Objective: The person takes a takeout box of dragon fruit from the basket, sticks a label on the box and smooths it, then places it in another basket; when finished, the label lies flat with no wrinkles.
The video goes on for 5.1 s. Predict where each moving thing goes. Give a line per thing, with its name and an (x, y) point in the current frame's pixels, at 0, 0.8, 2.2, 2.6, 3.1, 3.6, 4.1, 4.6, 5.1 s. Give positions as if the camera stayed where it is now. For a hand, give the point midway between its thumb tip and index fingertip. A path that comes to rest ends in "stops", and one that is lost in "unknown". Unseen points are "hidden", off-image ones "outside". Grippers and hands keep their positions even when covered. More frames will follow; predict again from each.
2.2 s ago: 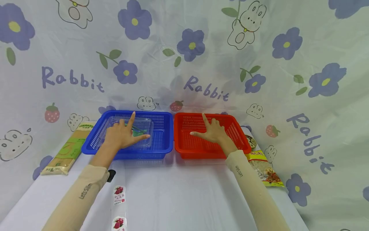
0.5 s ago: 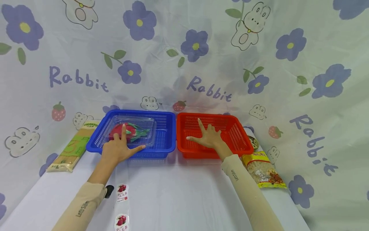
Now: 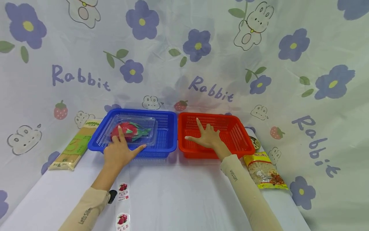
left hand: (126, 138) (124, 141) (120, 145) stops

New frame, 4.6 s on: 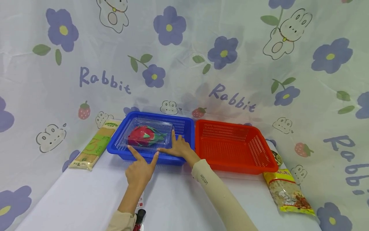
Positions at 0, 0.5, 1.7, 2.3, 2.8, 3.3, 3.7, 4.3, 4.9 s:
right hand: (162, 140) (162, 140) (162, 140) (161, 139) (161, 138) (163, 134) stops

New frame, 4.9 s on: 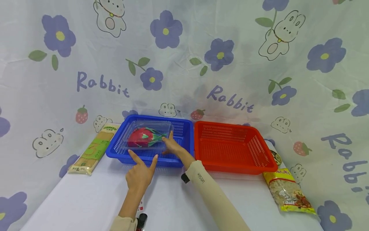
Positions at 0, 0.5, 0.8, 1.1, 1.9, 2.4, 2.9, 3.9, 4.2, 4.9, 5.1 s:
clear takeout box of dragon fruit: (147, 136) (148, 136) (150, 135) (151, 134) (154, 132) (155, 133) (158, 133) (161, 134) (162, 137) (165, 136) (166, 136)
left hand: (137, 154) (138, 154) (138, 155) (137, 155) (137, 155) (134, 152) (127, 146) (136, 137) (137, 139) (140, 137) (141, 139)
right hand: (164, 135) (165, 135) (166, 135) (169, 134) (173, 133) (175, 134) (177, 134) (182, 135) (182, 136) (188, 134) (189, 137)

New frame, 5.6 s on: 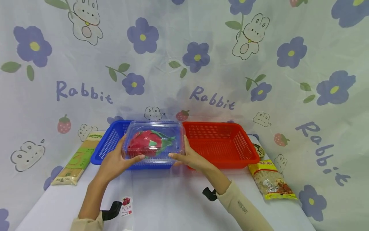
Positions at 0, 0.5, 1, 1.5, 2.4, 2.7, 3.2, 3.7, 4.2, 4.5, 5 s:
clear takeout box of dragon fruit: (153, 142) (157, 147) (160, 156) (164, 165) (171, 181) (172, 187) (173, 189) (175, 189) stops
left hand: (128, 146) (131, 152) (135, 161) (137, 170) (142, 189) (143, 195) (144, 198) (148, 198) stops
right hand: (174, 144) (177, 151) (182, 160) (186, 169) (194, 185) (195, 189) (194, 191) (196, 192) stops

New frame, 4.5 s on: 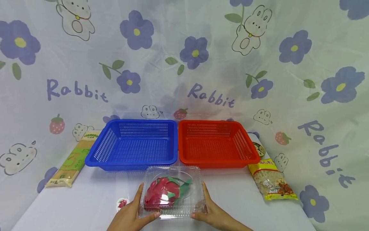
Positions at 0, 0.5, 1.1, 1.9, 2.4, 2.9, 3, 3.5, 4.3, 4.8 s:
left hand: (146, 202) (147, 202) (147, 203) (147, 202) (125, 196) (117, 190) (118, 193) (117, 205) (113, 202) (109, 208)
right hand: (194, 196) (195, 197) (194, 197) (195, 196) (198, 198) (203, 200) (203, 200) (204, 200) (206, 203) (207, 205)

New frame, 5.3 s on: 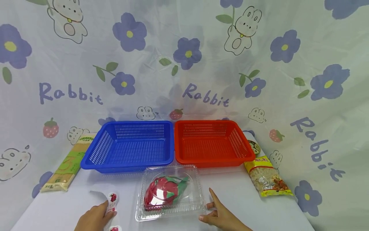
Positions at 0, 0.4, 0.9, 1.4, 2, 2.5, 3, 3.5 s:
strip of white dragon fruit labels: (112, 209) (112, 205) (146, 206) (163, 205) (166, 205) (171, 205) (173, 202) (175, 203)
left hand: (107, 217) (112, 203) (146, 198) (166, 199) (170, 203) (170, 209) (170, 207) (169, 217)
right hand: (204, 205) (209, 193) (182, 184) (165, 192) (164, 195) (165, 194) (164, 196) (163, 197)

